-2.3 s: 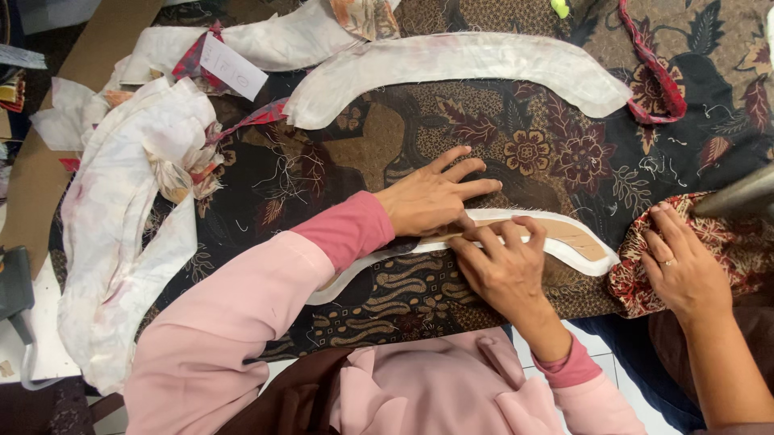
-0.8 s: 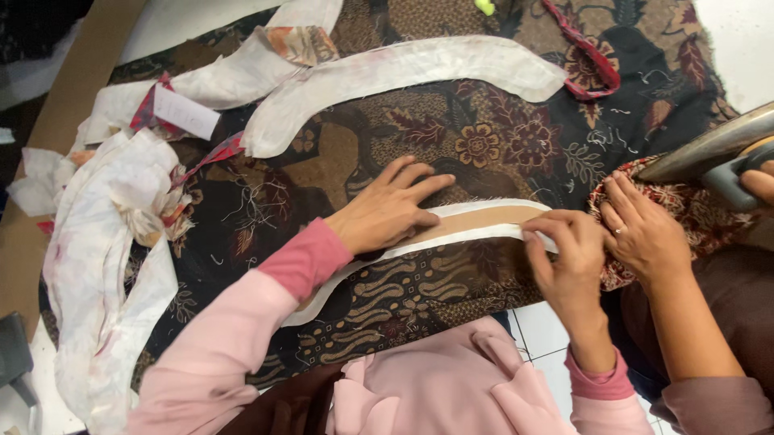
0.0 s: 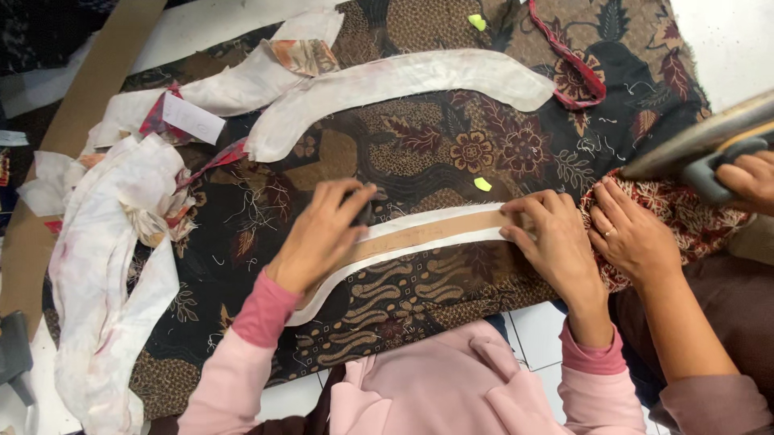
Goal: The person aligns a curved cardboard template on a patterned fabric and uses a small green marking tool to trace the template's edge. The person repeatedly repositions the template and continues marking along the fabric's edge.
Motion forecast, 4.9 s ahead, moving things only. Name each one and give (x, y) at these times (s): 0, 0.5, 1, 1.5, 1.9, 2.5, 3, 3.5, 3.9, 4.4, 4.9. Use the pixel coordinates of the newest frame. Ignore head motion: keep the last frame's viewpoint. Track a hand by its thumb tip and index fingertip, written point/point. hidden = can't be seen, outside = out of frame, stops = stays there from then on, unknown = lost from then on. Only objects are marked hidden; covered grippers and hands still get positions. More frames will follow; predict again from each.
curved brown cardboard template: (423, 233) (413, 240) (406, 250) (395, 160) (379, 144) stops
curved white fabric strip: (426, 245) (426, 245) (426, 245) (426, 245) (419, 228) (367, 67) (384, 61) (388, 72) stops
curved white fabric strip: (148, 296) (148, 296) (148, 296) (148, 296) (148, 296) (148, 296) (148, 296) (148, 296) (100, 326) (351, 283) (398, 231)
round gray pattern weight: (360, 213) (341, 186) stops
left hand: (361, 233)/(372, 185) (343, 288)/(328, 260) (332, 290)/(317, 272) (299, 205)/(277, 187) (323, 284)/(309, 269) (251, 133)/(242, 115) (268, 113)/(248, 95) (214, 197)/(191, 183) (118, 231)/(96, 225) (334, 305)/(339, 283) (299, 286)/(293, 258)
right hand: (506, 229)/(509, 210) (505, 232)/(510, 214) (505, 230)/(506, 214) (517, 168)/(517, 149) (527, 225)/(536, 201) (520, 72)/(520, 61) (517, 54)/(536, 28) (502, 149)/(516, 132) (493, 174)/(505, 161) (383, 291)/(380, 264) (508, 212)/(514, 190)

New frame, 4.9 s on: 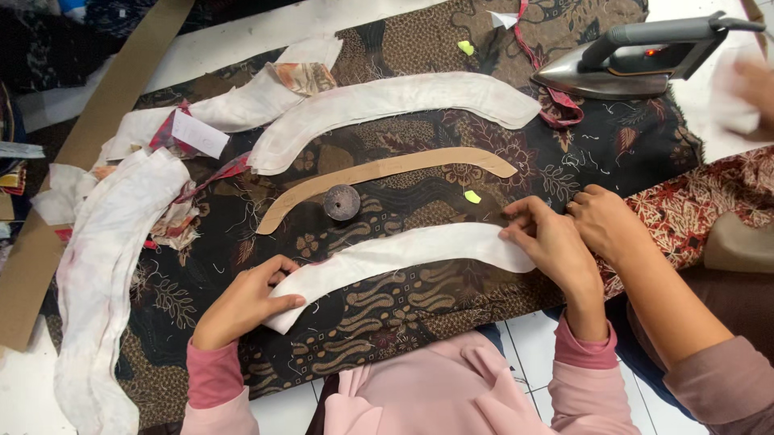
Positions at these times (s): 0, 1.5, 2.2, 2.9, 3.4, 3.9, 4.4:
curved brown cardboard template: (385, 167) (400, 247) (402, 230) (411, 231) (407, 237) (391, 251) (394, 254)
left hand: (303, 302)/(297, 275) (338, 277)/(334, 271) (330, 264)/(338, 249) (353, 269)/(345, 239) (344, 276)/(344, 258) (344, 281)/(346, 259) (410, 320)/(372, 262)
right hand: (505, 233)/(510, 212) (401, 274)/(396, 259) (363, 266)/(363, 255) (510, 239)/(505, 214) (488, 222)/(489, 198) (490, 245)/(487, 230) (486, 243)/(482, 233)

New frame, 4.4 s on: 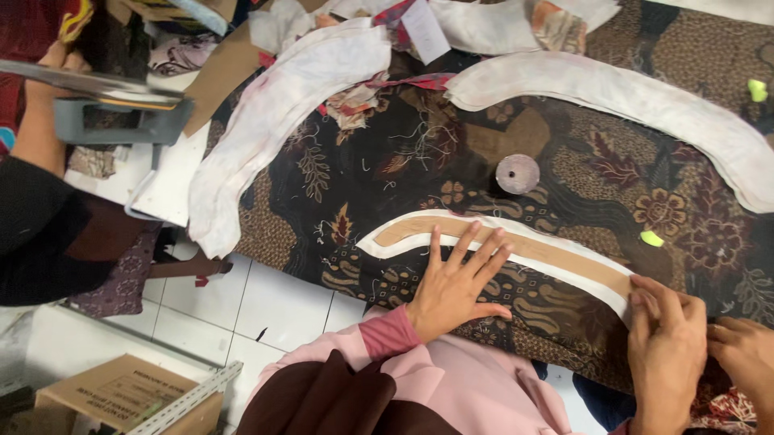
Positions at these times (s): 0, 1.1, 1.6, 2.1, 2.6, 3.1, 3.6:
curved brown cardboard template: (526, 247) (535, 252) (543, 248) (532, 250) (536, 253) (526, 249) (517, 245)
round gray pattern weight: (516, 174) (516, 174) (516, 174) (516, 174) (516, 174) (523, 178) (544, 252)
left hand: (509, 317)/(509, 244) (523, 325)/(522, 252) (529, 315)/(527, 247) (516, 318)/(512, 247) (521, 323)/(520, 250) (527, 321)/(519, 248) (526, 320)/(505, 254)
right hand: (638, 298)/(640, 286) (540, 313)/(603, 282) (558, 308)/(632, 285) (553, 315)/(610, 300) (561, 317)/(621, 298) (513, 203)/(540, 151) (533, 270)/(564, 228)

